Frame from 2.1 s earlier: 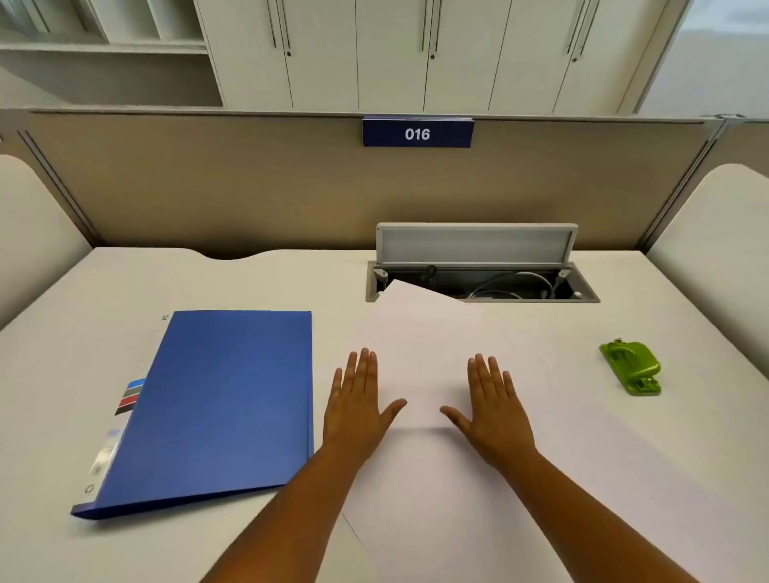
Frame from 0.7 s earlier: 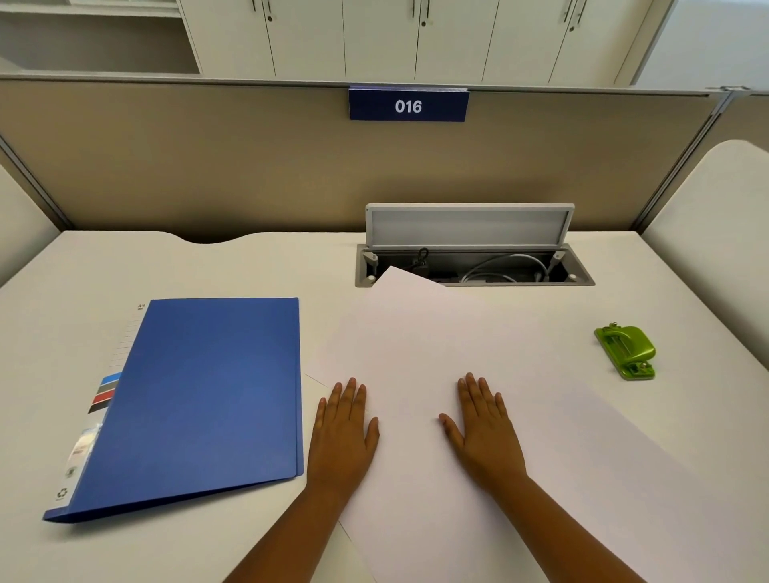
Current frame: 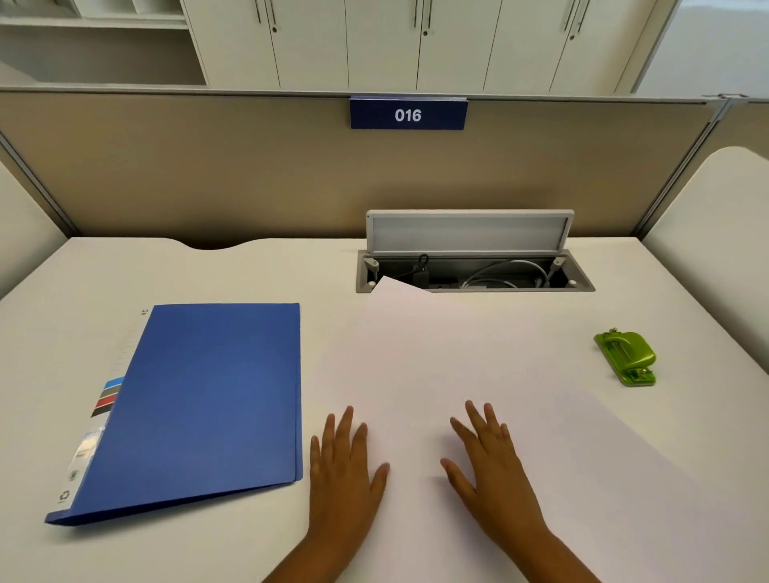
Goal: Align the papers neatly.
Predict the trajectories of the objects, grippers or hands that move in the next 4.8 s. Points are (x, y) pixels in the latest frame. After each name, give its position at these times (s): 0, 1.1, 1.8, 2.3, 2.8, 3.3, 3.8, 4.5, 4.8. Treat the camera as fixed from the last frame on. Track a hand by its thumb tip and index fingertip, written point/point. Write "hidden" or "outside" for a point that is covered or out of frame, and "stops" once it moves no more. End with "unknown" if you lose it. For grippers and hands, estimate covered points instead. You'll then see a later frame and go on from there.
white paper sheets: (427, 481) (440, 482) (432, 470) (456, 392) (505, 399) (508, 399) (511, 403) (472, 403) (465, 408)
white paper sheet: (390, 337) (390, 337) (390, 337) (390, 337) (390, 337) (392, 370) (409, 368) (458, 425) (466, 426)
left hand: (383, 452)/(364, 436) (404, 464)/(370, 404) (404, 419)/(393, 402) (379, 381)/(375, 376) (405, 429)/(370, 374) (393, 417)/(372, 385) (348, 403)/(354, 365) (418, 549)/(438, 471) (455, 478)/(430, 416)
right hand: (441, 456)/(449, 419) (441, 473)/(457, 449) (455, 460)/(460, 422) (508, 428)/(515, 407) (559, 436)/(562, 422) (557, 442)/(554, 430) (558, 443)/(555, 430) (536, 410)/(525, 412) (508, 425)/(509, 408)

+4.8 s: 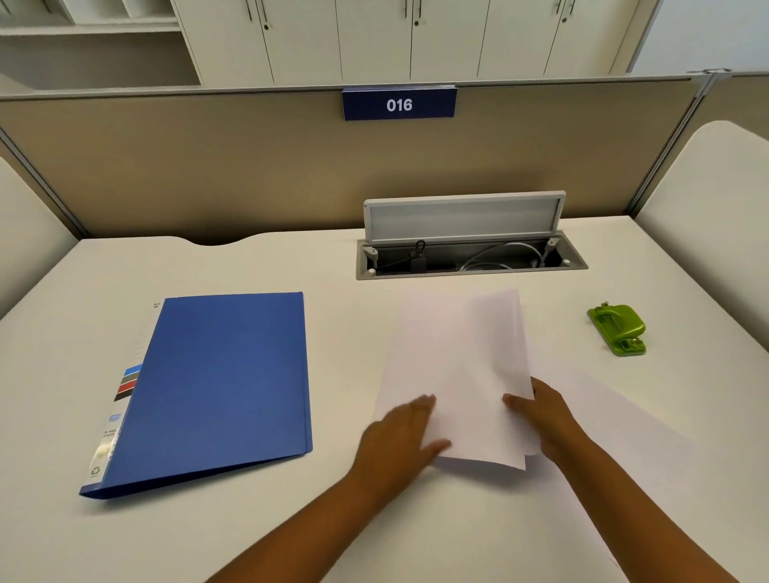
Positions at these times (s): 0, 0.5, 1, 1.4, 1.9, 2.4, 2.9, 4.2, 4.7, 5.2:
white paper sheets: (463, 379) (442, 355) (444, 306) (442, 296) (433, 301) (431, 401) (427, 406) (411, 422) (424, 410) (427, 404)
white paper sheet: (619, 439) (619, 439) (619, 439) (619, 439) (619, 439) (619, 439) (586, 448) (498, 357) (421, 411) (418, 414)
left hand: (453, 439)/(430, 388) (379, 322)/(370, 310) (369, 316)/(360, 301) (369, 327)/(369, 317) (360, 343)/(362, 329) (359, 408)/(358, 402) (361, 411)/(361, 408) (361, 412)/(359, 405) (367, 407)/(359, 402) (365, 403)/(360, 397)
right hand: (504, 394)/(506, 379) (498, 355)/(503, 338) (500, 328)/(501, 306) (500, 330)/(500, 304) (498, 345)/(500, 328) (536, 387)/(549, 361) (562, 387)/(601, 369) (564, 328)/(572, 326) (467, 390)/(489, 382) (479, 382)/(496, 385)

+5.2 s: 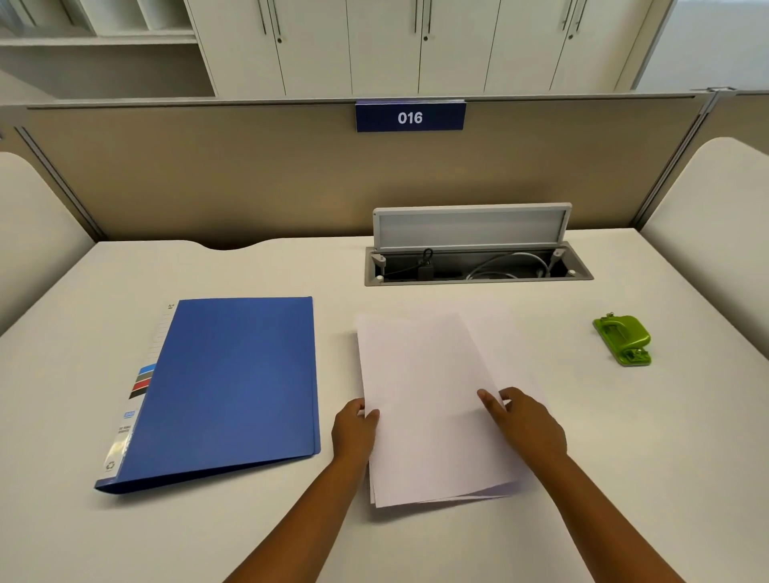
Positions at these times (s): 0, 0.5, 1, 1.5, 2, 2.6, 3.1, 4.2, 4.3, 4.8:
white paper sheets: (433, 409) (431, 326) (432, 317) (424, 402) (421, 409) (418, 411) (412, 417) (430, 368) (431, 340) (441, 334)
white paper sheet: (505, 349) (505, 349) (505, 349) (505, 349) (502, 358) (527, 298) (430, 387) hidden hidden hidden
left hand: (372, 407)/(367, 401) (358, 352)/(363, 340) (364, 374)/(362, 353) (356, 413)/(355, 404) (354, 420)/(351, 412) (354, 422)/(349, 412) (353, 420)/(350, 414) (360, 391)/(363, 384) (357, 375)/(365, 372) (372, 353)/(352, 333)
right hand: (485, 388)/(501, 392) (503, 337)/(491, 322) (492, 359)/(480, 341) (499, 402)/(544, 403) (496, 406)/(536, 410) (581, 340)/(585, 325) (478, 410)/(487, 397) (500, 378)/(492, 362) (503, 364)/(495, 352) (494, 357)/(508, 321)

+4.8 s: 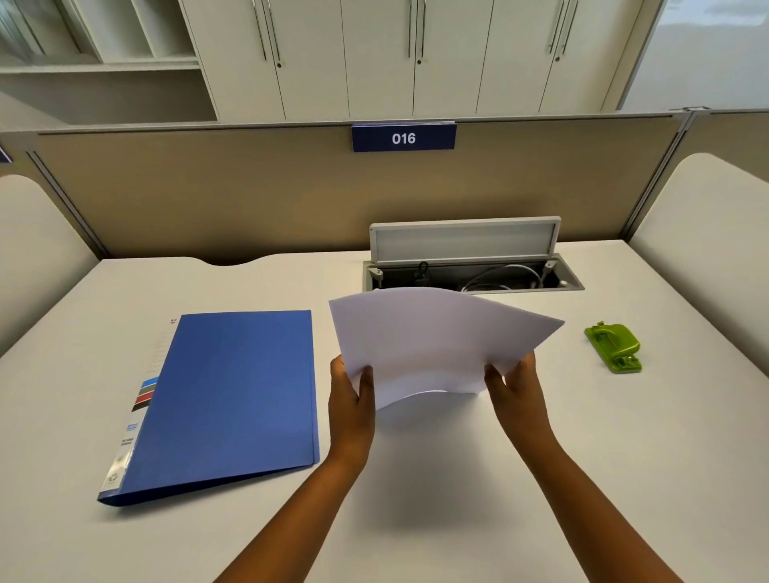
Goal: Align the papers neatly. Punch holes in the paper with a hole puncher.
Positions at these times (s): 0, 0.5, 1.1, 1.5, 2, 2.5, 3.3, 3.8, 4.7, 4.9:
white paper sheets: (435, 343) (435, 334) (436, 329) (439, 367) (440, 440) (437, 441) (438, 433) (436, 435) (442, 431) (446, 438)
green hole punch: (614, 346) (614, 346) (614, 346) (614, 346) (614, 346) (614, 346) (601, 336) (574, 386) (528, 410) (522, 406)
left hand: (369, 362)/(350, 344) (366, 364)/(364, 347) (369, 365)/(370, 347) (363, 371)/(369, 365) (379, 419)/(368, 414) (377, 420)/(365, 411) (376, 417)/(366, 409) (375, 416)/(365, 408) (378, 416)/(373, 407) (382, 417)/(375, 406)
right hand: (486, 365)/(500, 330) (498, 356)/(497, 343) (502, 351)/(499, 342) (509, 358)/(506, 338) (496, 412)/(493, 394) (519, 385)/(534, 378) (612, 339)/(621, 340) (580, 374)/(582, 389) (527, 395)/(514, 393) (522, 394)/(509, 391)

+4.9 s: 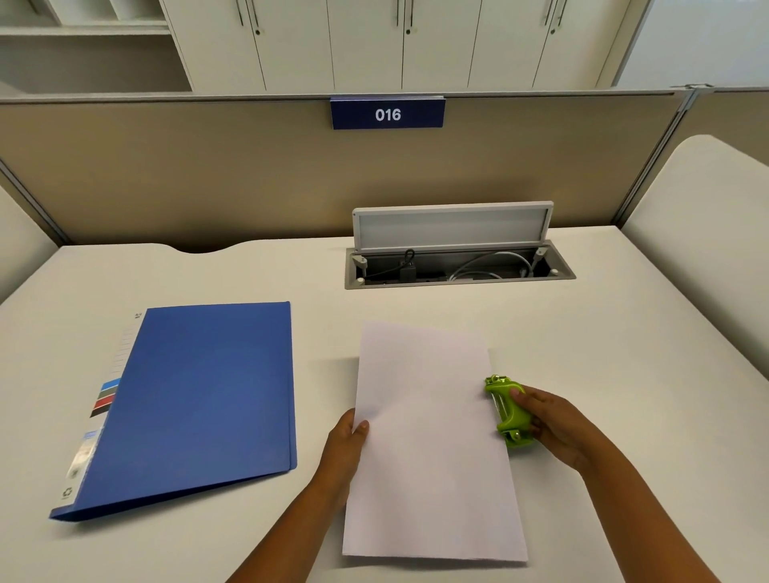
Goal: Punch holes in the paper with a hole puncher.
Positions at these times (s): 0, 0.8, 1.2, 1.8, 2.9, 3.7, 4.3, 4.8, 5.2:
green hole punch: (511, 410) (504, 414) (497, 416) stops
right hand: (510, 393)/(497, 388) (499, 393)/(496, 398) (492, 393)/(496, 407) (497, 397)/(504, 419) (518, 372)/(516, 361) (519, 371)/(516, 360) (515, 372)/(512, 367) stops

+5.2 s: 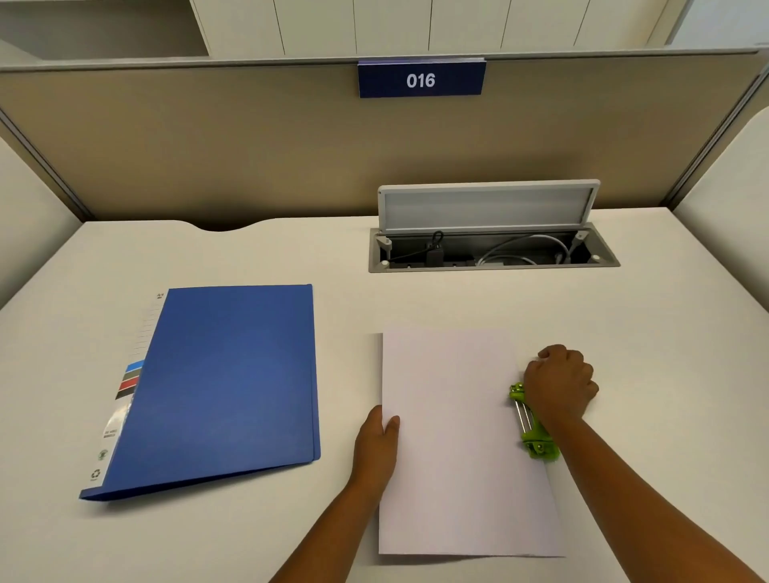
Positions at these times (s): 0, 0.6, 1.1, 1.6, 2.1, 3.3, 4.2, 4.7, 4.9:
green hole punch: (533, 422) (535, 420) (535, 413) (540, 410) (581, 394) (635, 326) stops
left hand: (394, 413)/(377, 400) (395, 414)/(378, 400) (394, 412)/(378, 398) (393, 413)/(379, 398) (390, 414)/(378, 398) (389, 411)/(375, 397) (388, 410)/(376, 395) (386, 409)/(377, 391) (346, 428)/(357, 404)
right hand: (547, 369)/(547, 362) (539, 407)/(558, 408) (522, 422)/(546, 445) (533, 415)/(549, 426) (579, 395)/(591, 408) (636, 328)/(640, 342) (553, 419)/(549, 411) (525, 444)/(518, 441) (524, 446)/(516, 441)

